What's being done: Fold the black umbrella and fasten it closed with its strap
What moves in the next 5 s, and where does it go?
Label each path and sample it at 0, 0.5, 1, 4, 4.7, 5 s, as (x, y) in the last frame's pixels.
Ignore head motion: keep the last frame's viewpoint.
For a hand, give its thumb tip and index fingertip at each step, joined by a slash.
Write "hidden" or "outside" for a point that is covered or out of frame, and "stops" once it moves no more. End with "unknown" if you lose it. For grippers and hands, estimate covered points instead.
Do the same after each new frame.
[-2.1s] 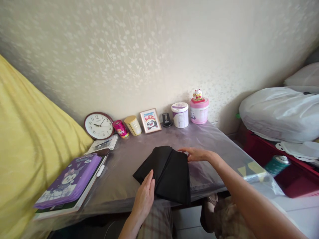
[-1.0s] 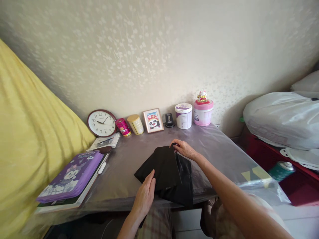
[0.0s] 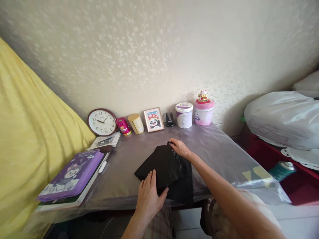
left hand: (164, 187)/(155, 170) (158, 181)/(156, 171) (152, 175)/(156, 181) unknown
right hand: (170, 145)/(168, 146) (170, 145)/(168, 146) (169, 144)/(167, 146) (187, 153)/(182, 149) (189, 165)/(179, 166) (183, 165)/(177, 167)

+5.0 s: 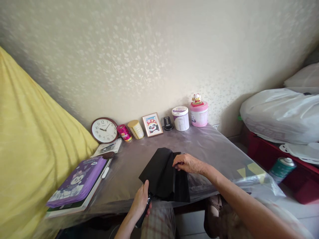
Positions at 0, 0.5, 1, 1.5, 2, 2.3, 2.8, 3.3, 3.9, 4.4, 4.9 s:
left hand: (148, 179)/(153, 190) (150, 181)/(156, 190) (150, 184)/(157, 188) (153, 181)/(157, 186) (151, 182)/(155, 183) (151, 182)/(155, 183) (157, 190)/(157, 183) (152, 183)/(156, 180) (149, 180)/(155, 181) (150, 180)/(157, 189) (149, 180)/(156, 192)
right hand: (178, 165)/(172, 168) (163, 157)/(160, 158) (155, 158)/(153, 158) (155, 160)/(154, 160) (157, 167)/(153, 165) (166, 148)/(164, 146) (163, 153)/(160, 151) (187, 154)/(177, 152) (187, 161)/(175, 158) (184, 162)/(175, 164) (172, 158)/(169, 160)

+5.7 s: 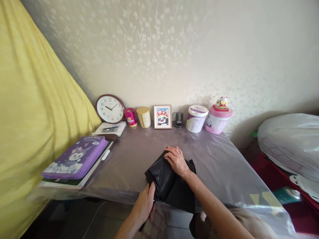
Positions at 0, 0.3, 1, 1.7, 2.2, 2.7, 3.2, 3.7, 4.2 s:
left hand: (153, 182)/(158, 185) (157, 184)/(157, 181) (157, 182)/(158, 179) (157, 182)/(158, 179) (155, 182)/(158, 181) (155, 182)/(158, 182) stops
right hand: (166, 158)/(164, 157) (166, 157)/(164, 157) (168, 168)/(162, 166) (164, 167)/(158, 164) (195, 160)/(186, 157) (196, 167)/(187, 158) (195, 171)/(183, 168) (196, 179)/(182, 177) (188, 178)/(181, 182)

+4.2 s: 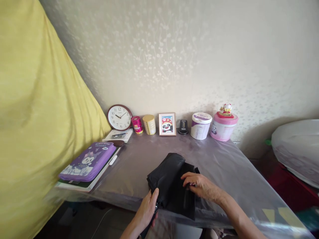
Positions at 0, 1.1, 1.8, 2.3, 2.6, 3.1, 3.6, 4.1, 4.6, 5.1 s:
black folding umbrella: (169, 185) (171, 188) (170, 186) (170, 185) (170, 188) (170, 186) (167, 180) (165, 178) (165, 180) (169, 182)
left hand: (158, 188)/(161, 190) (167, 200)/(164, 195) (162, 192)/(164, 196) unknown
right hand: (191, 186)/(184, 189) (167, 169)/(164, 170) (181, 164)/(177, 159) (158, 192)/(151, 188) (176, 169)/(171, 164) (204, 177)/(195, 172) (201, 178)/(188, 169) (194, 183)/(183, 168) (188, 176)/(182, 175) (182, 165)/(178, 164)

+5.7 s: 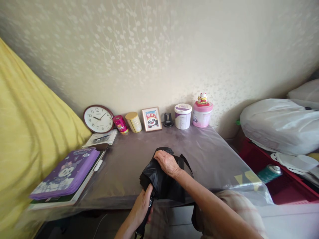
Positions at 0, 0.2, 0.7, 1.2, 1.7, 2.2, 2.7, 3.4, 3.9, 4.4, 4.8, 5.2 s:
black folding umbrella: (159, 177) (160, 176) (160, 176) (159, 175) (157, 175) (154, 174) (153, 174) (159, 176) stops
left hand: (153, 183)/(155, 203) (156, 185)/(157, 197) (154, 182)/(157, 196) (152, 182)/(153, 204) (148, 182)/(149, 208) (145, 178)/(148, 206) (143, 178)/(146, 203) (152, 182)/(153, 208) (151, 183)/(152, 197) (162, 191)/(154, 185) (156, 186)/(155, 187) (154, 184)/(154, 203)
right hand: (156, 158)/(154, 159) (155, 158)/(154, 159) (156, 163)/(153, 163) (172, 150)/(168, 145) (184, 154)/(178, 150) (179, 156)/(171, 152) (170, 163)/(165, 164) (162, 158)/(160, 159) (160, 158)/(157, 159) (158, 159)/(156, 160) (162, 169)/(158, 167) (168, 157)/(164, 152)

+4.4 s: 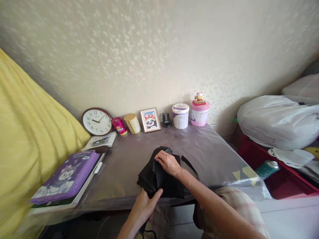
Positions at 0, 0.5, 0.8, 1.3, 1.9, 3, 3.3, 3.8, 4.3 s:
left hand: (161, 189)/(154, 184) (156, 185)/(155, 187) (153, 184)/(154, 202) (151, 182)/(151, 207) (150, 181)/(150, 206) (152, 181)/(155, 201) (152, 180)/(157, 194) stops
right hand: (157, 159)/(155, 160) (160, 168)/(157, 167) (167, 156)/(163, 152) (173, 152)/(169, 149) (176, 156)/(174, 151) (163, 160)/(162, 154) (165, 152)/(162, 148) (165, 154)/(162, 151) (151, 184)/(142, 184)

